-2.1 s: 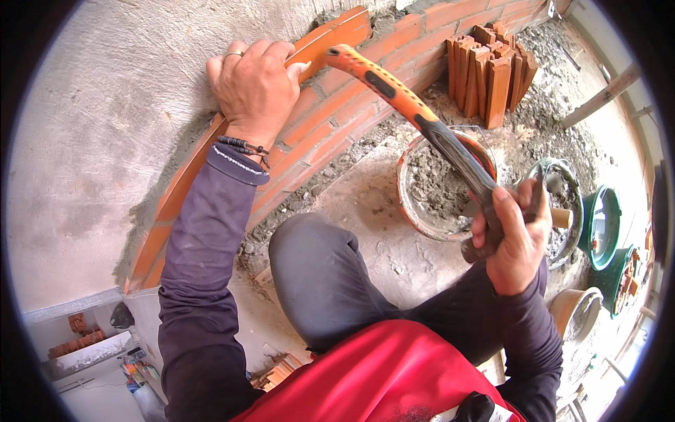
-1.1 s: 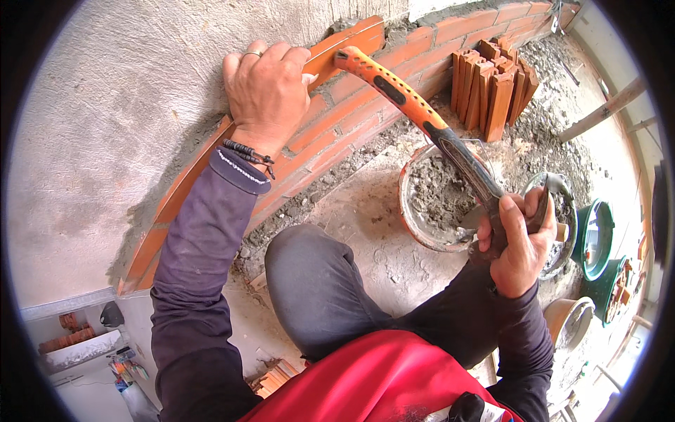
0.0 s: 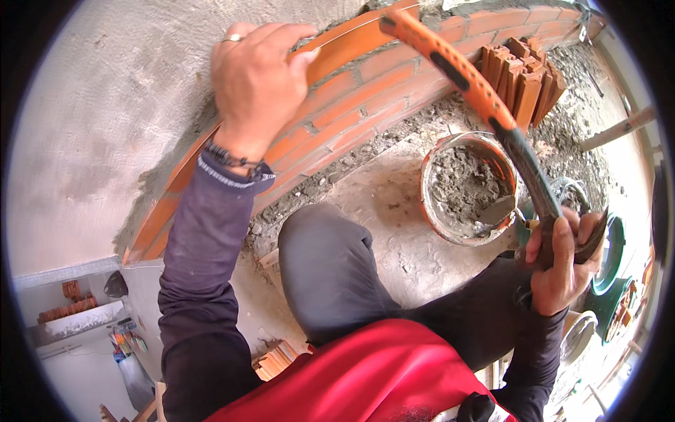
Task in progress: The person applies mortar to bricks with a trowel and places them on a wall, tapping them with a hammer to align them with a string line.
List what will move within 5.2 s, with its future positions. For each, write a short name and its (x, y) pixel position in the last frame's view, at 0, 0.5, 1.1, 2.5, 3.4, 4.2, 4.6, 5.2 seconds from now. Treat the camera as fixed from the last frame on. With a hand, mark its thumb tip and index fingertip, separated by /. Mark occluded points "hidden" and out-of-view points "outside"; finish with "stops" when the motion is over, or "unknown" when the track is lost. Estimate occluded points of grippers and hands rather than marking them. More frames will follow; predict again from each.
hammer with orange and black handle: (517, 148) (483, 155) (497, 124) (498, 126) (496, 139) (504, 124) (527, 131) (540, 127)
left hand: (307, 53)/(309, 33) (246, 81)/(265, 54) (253, 93)/(265, 56) (267, 106)/(267, 54) (315, 116)/(301, 63) (403, 55)/(382, 44) (412, 35)/(403, 25) (422, 12)/(417, 23)
right hand: (561, 218)/(574, 230) (541, 218)/(554, 224) (545, 187)/(555, 197) (545, 184)/(555, 197) (545, 198)/(557, 206) (550, 183)/(561, 187) (567, 199)/(574, 209) (578, 205)/(578, 209)

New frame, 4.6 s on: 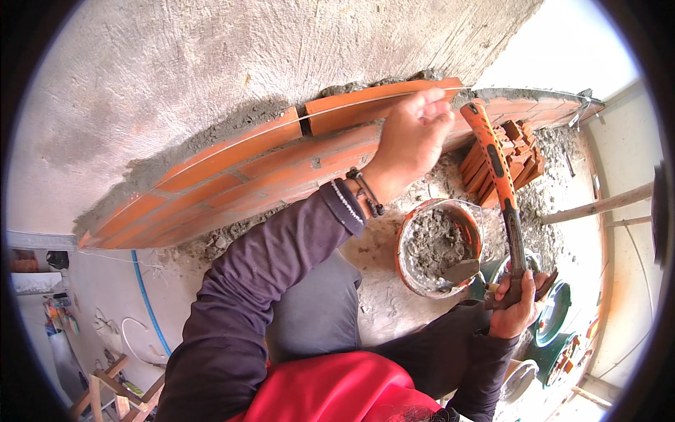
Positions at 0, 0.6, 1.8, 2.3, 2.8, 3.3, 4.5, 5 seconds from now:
hammer with orange and black handle: (510, 214) (520, 212) (351, 249) (295, 228) (309, 230) stops
steel trowel with wooden handle: (470, 270) (470, 270) (470, 270) (470, 270) (470, 270) (465, 271) (518, 184) (418, 147)
left hand: (454, 117)/(443, 100) (461, 92)/(453, 100) (287, 279)/(302, 253) (252, 279)/(269, 260) (277, 253)/(298, 245) (342, 258)/(348, 239) unknown
right hand: (530, 272)/(534, 280) (538, 277)/(537, 280) (385, 248)/(386, 236) (305, 239)/(306, 231) (352, 249)/(350, 241) (481, 284)/(485, 285) (482, 235)/(480, 234) (370, 168)/(374, 168)

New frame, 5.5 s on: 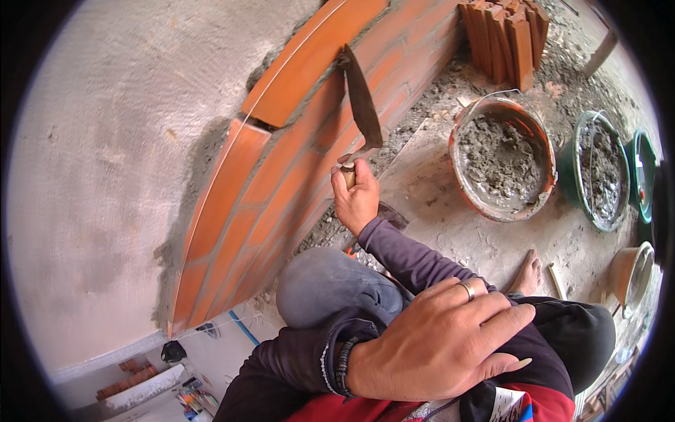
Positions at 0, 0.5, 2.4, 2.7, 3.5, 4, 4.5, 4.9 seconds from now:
steel trowel with wooden handle: (366, 114) (358, 125) (562, 165) (532, 180) (538, 182) (547, 173) (530, 175) (544, 151)
left hand: (511, 367)/(525, 306) (500, 375)/(508, 310) (517, 375)/(531, 335) (519, 344)/(526, 325) (511, 336)/(519, 315) (514, 338)/(519, 321) (511, 326)/(516, 308) (520, 311)/(523, 291)
right hand: (335, 168)/(340, 166) (322, 181)/(329, 180) (576, 224)/(581, 224) (572, 207)/(582, 208) (571, 191)/(583, 193) (579, 186)/(591, 186) (558, 188)/(569, 189) (576, 187)/(582, 179)

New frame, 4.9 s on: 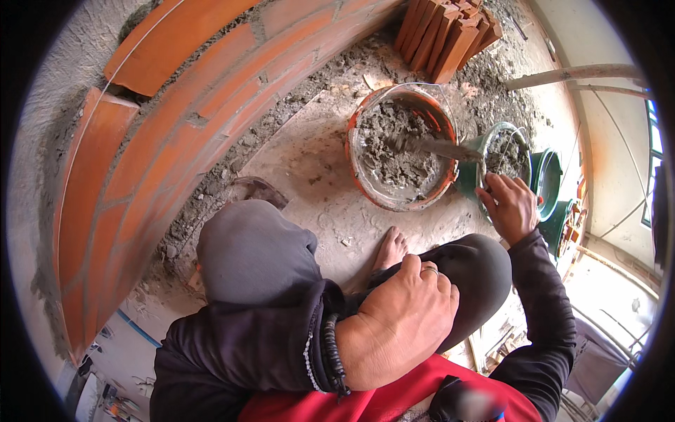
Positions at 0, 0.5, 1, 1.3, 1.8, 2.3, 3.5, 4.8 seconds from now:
steel trowel with wooden handle: (456, 151) (460, 157) (434, 174) (449, 160) outside outside outside outside
left hand: (428, 310)/(429, 290) (440, 302)/(438, 289) (436, 302)/(429, 296) (426, 296)/(421, 290) (445, 300)/(437, 280) (434, 331)/(438, 300) (438, 313)/(429, 304) (434, 312)/(425, 301)
right hand: (481, 189)/(489, 184) (490, 173)/(499, 174) (466, 188)/(472, 187) (495, 199)/(501, 189) (518, 12)/(511, 14) outside outside outside

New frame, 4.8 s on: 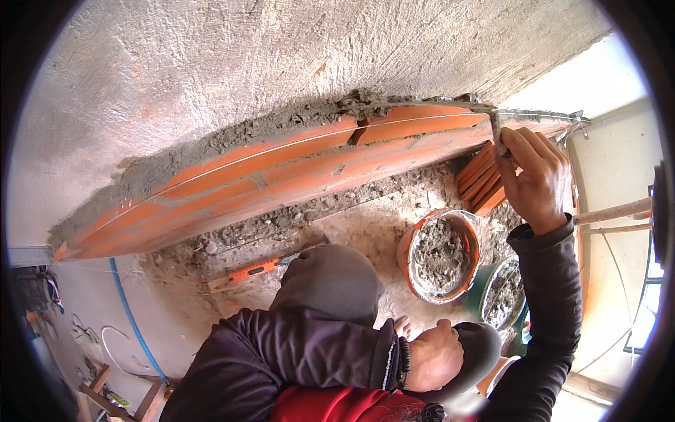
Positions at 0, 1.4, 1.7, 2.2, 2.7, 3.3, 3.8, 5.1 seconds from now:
steel trowel with wooden handle: (459, 105) (450, 102) (455, 99) (473, 103) (424, 174) (495, 163) (518, 220) (492, 378)
left hand: (436, 372)/(431, 363) (430, 390)/(432, 368) (430, 389)/(432, 366) (427, 387)/(432, 363) (432, 393)/(437, 367) (427, 394)/(433, 368) (421, 382)/(431, 359) (444, 306)/(445, 279)
right hand: (502, 151)/(508, 142) (499, 151)/(503, 139) (498, 152)/(503, 142) (518, 177)/(525, 166) (498, 197)/(499, 224) (547, 186)/(553, 200) (537, 274)/(541, 270) (488, 389)/(491, 392)

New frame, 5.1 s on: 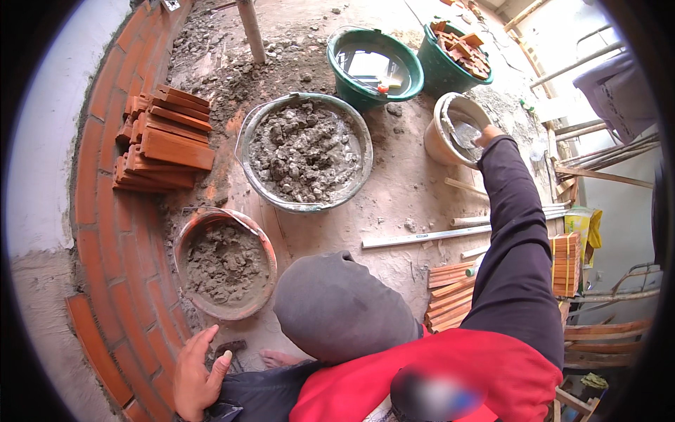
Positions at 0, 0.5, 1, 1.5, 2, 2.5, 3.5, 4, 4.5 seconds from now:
steel trowel with wooden handle: (464, 131) (474, 123) (387, 50) (130, 381) (99, 351) (75, 302) (71, 266) (64, 258) (51, 272)
left hand: (231, 358)/(215, 331) (270, 371)/(251, 339) (322, 382)/(300, 363) (321, 391)/(297, 377) (322, 403)/(292, 387) (317, 407)/(289, 390) (311, 397)/(284, 378) stops
right hand: (478, 142)/(485, 136) (498, 148)/(502, 153) (466, 90)/(462, 73) (121, 382)/(110, 362) (74, 340)/(76, 329) (47, 286)/(47, 275) (48, 238)/(50, 228) (42, 228)/(45, 222) (56, 261)/(47, 247)

